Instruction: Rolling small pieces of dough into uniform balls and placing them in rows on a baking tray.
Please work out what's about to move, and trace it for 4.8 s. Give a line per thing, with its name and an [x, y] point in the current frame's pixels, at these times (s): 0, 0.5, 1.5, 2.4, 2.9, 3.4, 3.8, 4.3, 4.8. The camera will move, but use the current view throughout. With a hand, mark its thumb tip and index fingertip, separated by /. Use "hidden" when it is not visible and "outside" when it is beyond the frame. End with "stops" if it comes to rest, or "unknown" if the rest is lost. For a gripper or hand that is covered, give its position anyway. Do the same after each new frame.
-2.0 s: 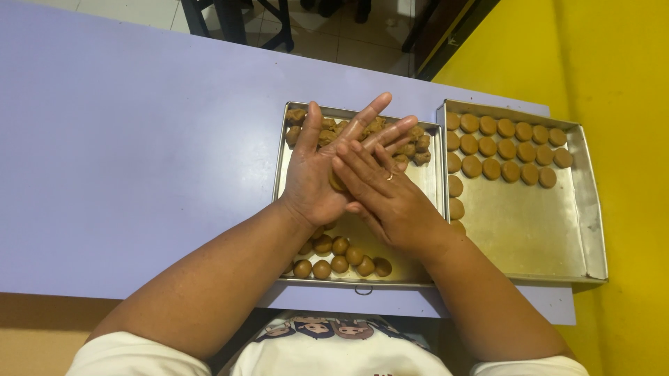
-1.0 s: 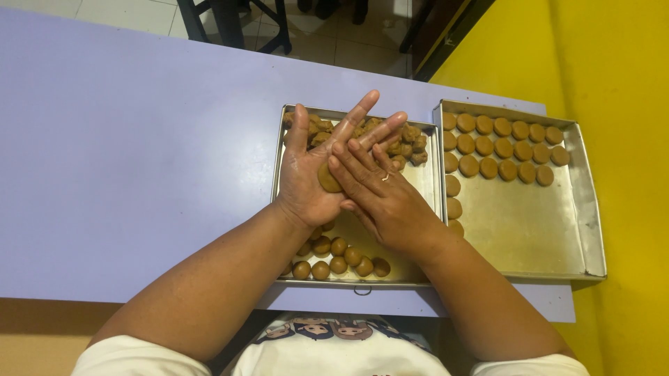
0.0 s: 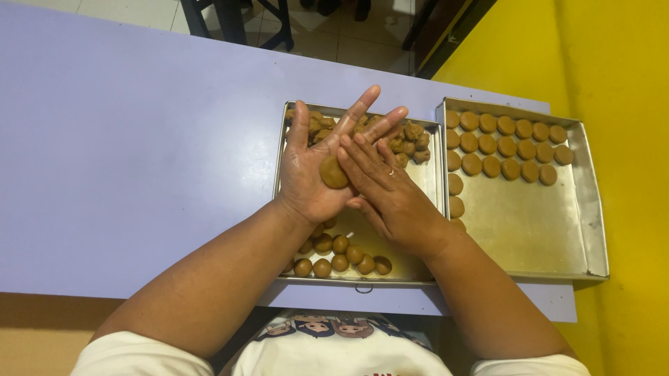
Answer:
flattened dough disc: [334, 172] [334, 175] [347, 186] [351, 192] [376, 181] [401, 169] [423, 159] [583, 172] [563, 178]
left hand: [300, 101]/[375, 91] [300, 103]/[379, 92] [321, 111]/[398, 109] [322, 112]/[393, 108] [318, 113]/[391, 105] [325, 114]/[394, 112] [321, 112]/[390, 107] [317, 108]/[382, 103] [313, 108]/[375, 102]
right hand: [349, 202]/[340, 154] [352, 202]/[337, 159] [356, 195]/[352, 164] [344, 207]/[344, 170] [357, 203]/[345, 196] [354, 215]/[343, 201] [416, 178]/[417, 158] [591, 174]/[590, 160] [580, 177]/[562, 171]

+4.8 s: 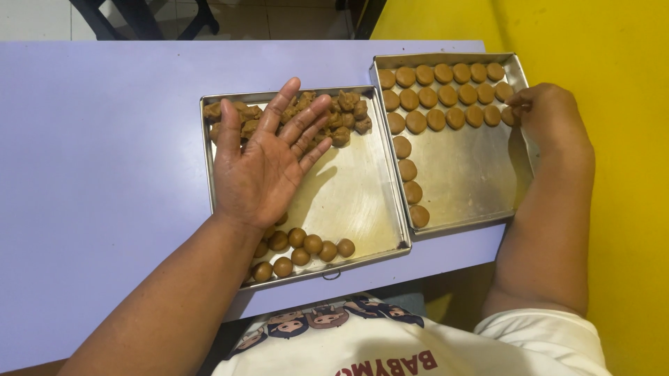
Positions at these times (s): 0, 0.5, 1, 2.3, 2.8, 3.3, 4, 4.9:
left hand: [223, 104]/[297, 80] [220, 105]/[285, 78] [216, 107]/[274, 79] [235, 104]/[307, 89] [229, 99]/[310, 77] [219, 98]/[299, 71] [217, 93]/[295, 68] [231, 99]/[309, 76]
right hand: [527, 111]/[509, 108] [502, 88]/[492, 67] [366, 113]/[364, 84] [299, 169]/[274, 151] [287, 186]/[267, 146] [289, 177]/[273, 139] [275, 202]/[251, 167] [284, 211]/[257, 171]

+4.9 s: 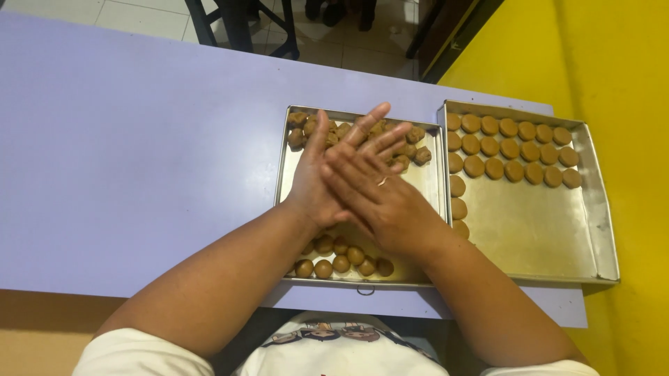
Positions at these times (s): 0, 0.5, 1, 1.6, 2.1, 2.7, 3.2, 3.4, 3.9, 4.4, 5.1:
left hand: [318, 111]/[387, 105] [310, 106]/[379, 96] [313, 109]/[379, 101] [316, 110]/[388, 107] [302, 106]/[369, 95] [327, 115]/[395, 118] [306, 106]/[371, 99] [336, 119]/[406, 124] [310, 106]/[380, 97] [299, 105]/[371, 94] [300, 107]/[368, 95]
right hand: [336, 218]/[325, 174] [350, 196]/[348, 162] [335, 236]/[320, 200] [352, 197]/[351, 153] [341, 232]/[332, 193] [347, 205]/[343, 158] [343, 216]/[340, 177] [333, 230]/[324, 185] [353, 192]/[356, 146] [340, 230]/[333, 191] [352, 202]/[353, 163]

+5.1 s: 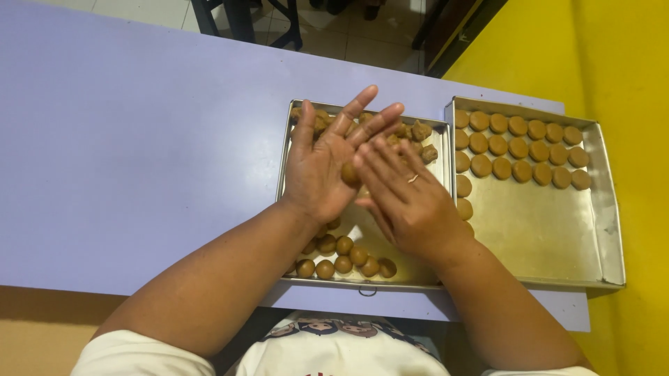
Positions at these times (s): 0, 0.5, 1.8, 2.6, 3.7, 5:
small brown dough piece: [351, 172] hidden [354, 175] [360, 166] [353, 174] [386, 211]
left hand: [303, 102]/[375, 90] [326, 108]/[391, 106] [325, 108]/[399, 107] [317, 105]/[390, 97] [319, 106]/[397, 104] [311, 106]/[380, 91]
right hand: [355, 201]/[358, 162] [332, 249]/[319, 204] [348, 202]/[352, 151] [357, 193]/[366, 148] [350, 200]/[356, 153] [404, 169]/[416, 166]

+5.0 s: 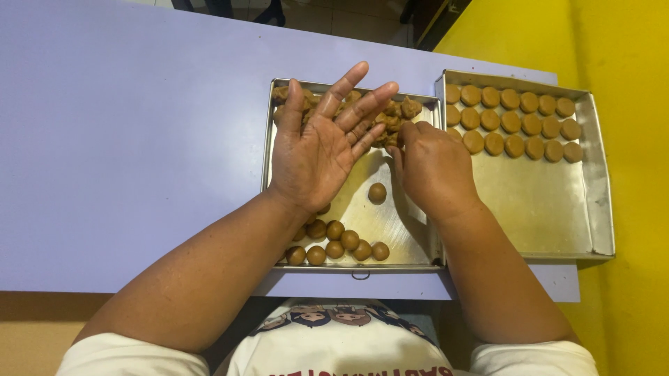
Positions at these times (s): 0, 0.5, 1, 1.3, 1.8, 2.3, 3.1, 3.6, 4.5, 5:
left hand: [292, 84]/[366, 65] [294, 85]/[364, 67] [301, 89]/[378, 77] [309, 88]/[387, 83] [290, 83]/[375, 68] [269, 68]/[348, 40] [316, 122]/[402, 103] [304, 122]/[395, 102] [282, 119]/[361, 84] [321, 132]/[401, 113]
right hand: [394, 149]/[407, 145] [387, 157]/[397, 155] [350, 171]/[331, 153] [326, 201]/[318, 158] [342, 177]/[334, 140] [329, 222]/[320, 178] [323, 274]/[312, 231] [349, 229]/[349, 180] [321, 292]/[314, 245] [330, 246]/[338, 199]

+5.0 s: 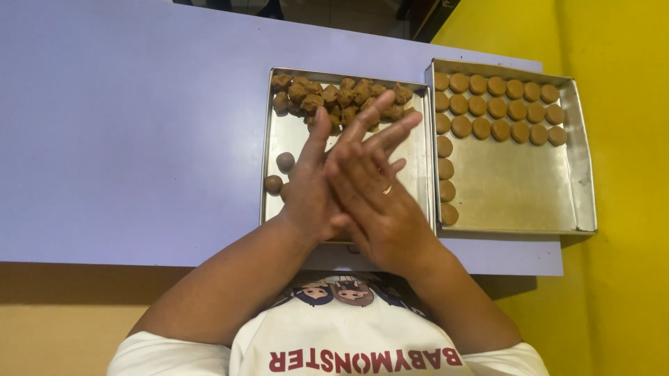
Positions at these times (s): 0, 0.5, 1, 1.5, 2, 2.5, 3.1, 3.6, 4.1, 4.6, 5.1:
small brown dough piece: hidden [331, 175] [340, 178] [348, 181] [334, 175] [333, 178] [333, 182] [344, 179] [355, 176] [325, 189] hidden
left hand: [320, 109]/[392, 93] [274, 100]/[346, 68] [308, 114]/[381, 94] [314, 110]/[379, 90] [282, 98]/[347, 68] [321, 117]/[386, 98] [282, 103]/[352, 69] [317, 122]/[387, 101] [307, 117]/[374, 88] [282, 107]/[351, 72] [314, 121]/[377, 96]
right hand: [329, 216]/[335, 170] [343, 225]/[338, 178] [311, 255]/[307, 209] [346, 206]/[353, 158] [347, 236]/[341, 187] [316, 255]/[313, 205] [341, 242]/[341, 193] [314, 257]/[310, 208] [361, 208]/[364, 161] [336, 250]/[334, 205] [324, 233]/[326, 192]

